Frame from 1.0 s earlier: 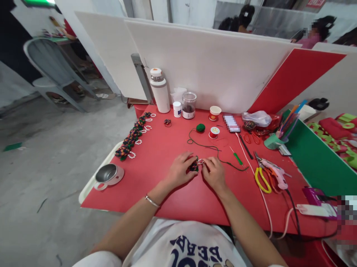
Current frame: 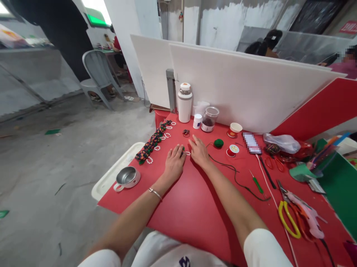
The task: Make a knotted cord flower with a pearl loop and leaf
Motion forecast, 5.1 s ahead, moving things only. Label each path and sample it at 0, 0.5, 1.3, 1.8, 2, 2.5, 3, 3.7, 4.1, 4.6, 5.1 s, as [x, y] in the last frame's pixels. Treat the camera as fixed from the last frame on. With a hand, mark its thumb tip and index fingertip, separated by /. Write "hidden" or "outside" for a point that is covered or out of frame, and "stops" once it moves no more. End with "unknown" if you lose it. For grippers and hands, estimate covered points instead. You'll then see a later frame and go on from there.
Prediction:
knotted cord flower with pearl loop and leaf: [185, 151] [181, 142] [181, 129] [181, 126] stops
small multicolored cord knot: [186, 133] [191, 139] hidden hidden hidden hidden hidden hidden [203, 144] stops
left hand: [182, 158]/[188, 153] [183, 149]/[184, 142] [185, 137]/[184, 130] [187, 133]/[186, 128] [189, 134]/[187, 129] [190, 136]/[188, 130] [190, 138]/[187, 134] [189, 141]/[187, 137] [179, 133]/[180, 128] [178, 128]/[174, 123] [179, 130]/[175, 124]
right hand: [193, 147]/[189, 139] [192, 143]/[189, 139] [194, 143]/[191, 140] [193, 143]/[190, 140] [193, 143]/[190, 140] [192, 143]/[189, 140] [192, 143]/[190, 141] [192, 143]/[190, 139] [187, 135]/[184, 128] [180, 126]/[181, 121] [177, 127]/[180, 120]

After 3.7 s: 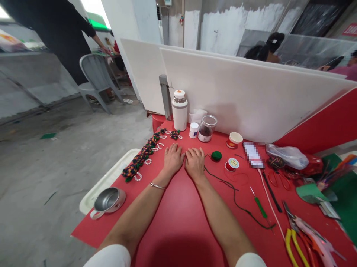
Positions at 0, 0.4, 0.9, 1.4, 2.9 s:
left hand: [183, 153]/[183, 148] [173, 144]/[175, 139] [172, 139]/[168, 133] [174, 141]/[168, 134] [176, 141]/[176, 137]
right hand: [186, 156]/[185, 152] [182, 147]/[179, 138] [175, 135]/[176, 130] [172, 136]/[175, 129] [177, 138]/[176, 130]

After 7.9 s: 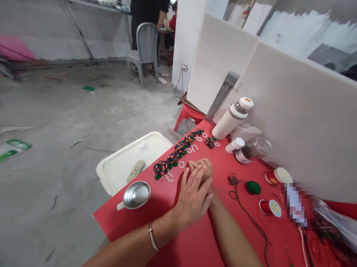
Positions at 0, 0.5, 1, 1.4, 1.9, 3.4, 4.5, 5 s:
left hand: [211, 193]/[213, 180] [212, 197]/[214, 184] [213, 199]/[215, 186] [211, 194]/[211, 181] [211, 196]/[211, 182] [212, 198]/[211, 183] [201, 196]/[207, 186] [202, 197]/[208, 188]
right hand: [202, 174]/[196, 165] [202, 131]/[197, 129] [203, 128]/[200, 129] [195, 135]/[190, 130] [199, 134]/[195, 130] [184, 148]/[182, 145] [161, 176]/[155, 168] [169, 170]/[160, 166]

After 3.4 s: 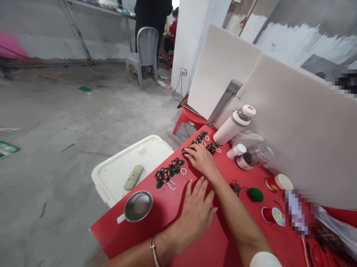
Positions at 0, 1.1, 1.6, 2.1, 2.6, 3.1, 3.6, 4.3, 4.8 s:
left hand: [216, 207]/[214, 191] [205, 205]/[210, 194] [205, 206]/[211, 196] [215, 212]/[210, 195] [216, 212]/[211, 195] [215, 212]/[211, 196] [215, 212]/[212, 197] stops
right hand: [186, 154]/[184, 151] [165, 185]/[158, 177] [173, 178]/[163, 174] [210, 150]/[209, 142] [209, 153]/[213, 144] [212, 149]/[214, 143] [216, 153]/[222, 146] [205, 162]/[199, 156] [207, 153]/[206, 146]

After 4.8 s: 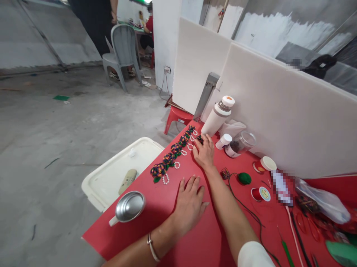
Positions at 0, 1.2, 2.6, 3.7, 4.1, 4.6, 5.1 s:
left hand: [208, 201]/[205, 187] [208, 202]/[205, 187] [209, 196]/[209, 197] [219, 220]/[221, 217] unknown
right hand: [195, 147]/[194, 140] [198, 144]/[195, 133] [186, 168]/[177, 165] [158, 205]/[154, 194] unknown

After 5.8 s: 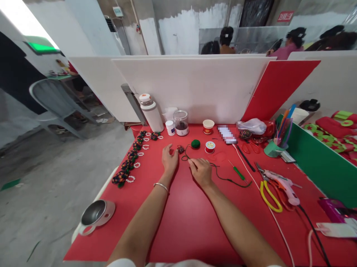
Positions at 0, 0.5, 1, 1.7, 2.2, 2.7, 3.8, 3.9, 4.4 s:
small multicolored cord knot: [181, 149] [180, 150] [180, 149] [193, 152] [186, 149] [180, 146] [187, 145] stops
red thread spool: [210, 147] [210, 147] [210, 147] [210, 146] [214, 138] stops
green yarn ball: [196, 144] [196, 144] [196, 144] [196, 144] [196, 144] [195, 134] [195, 125] stops
left hand: [176, 150]/[173, 144] [182, 152]/[178, 144] [183, 152]/[181, 145] [189, 158]/[189, 153] [193, 153]/[195, 149] [184, 145]/[183, 142] [189, 145]/[186, 145] [187, 144]/[185, 145] [189, 149]/[189, 145]
right hand: [189, 161]/[189, 163] [190, 160]/[189, 162] [193, 157]/[191, 154] [206, 150]/[207, 143] [211, 140]/[214, 131] [195, 138]/[195, 129] [189, 147]/[187, 141] stops

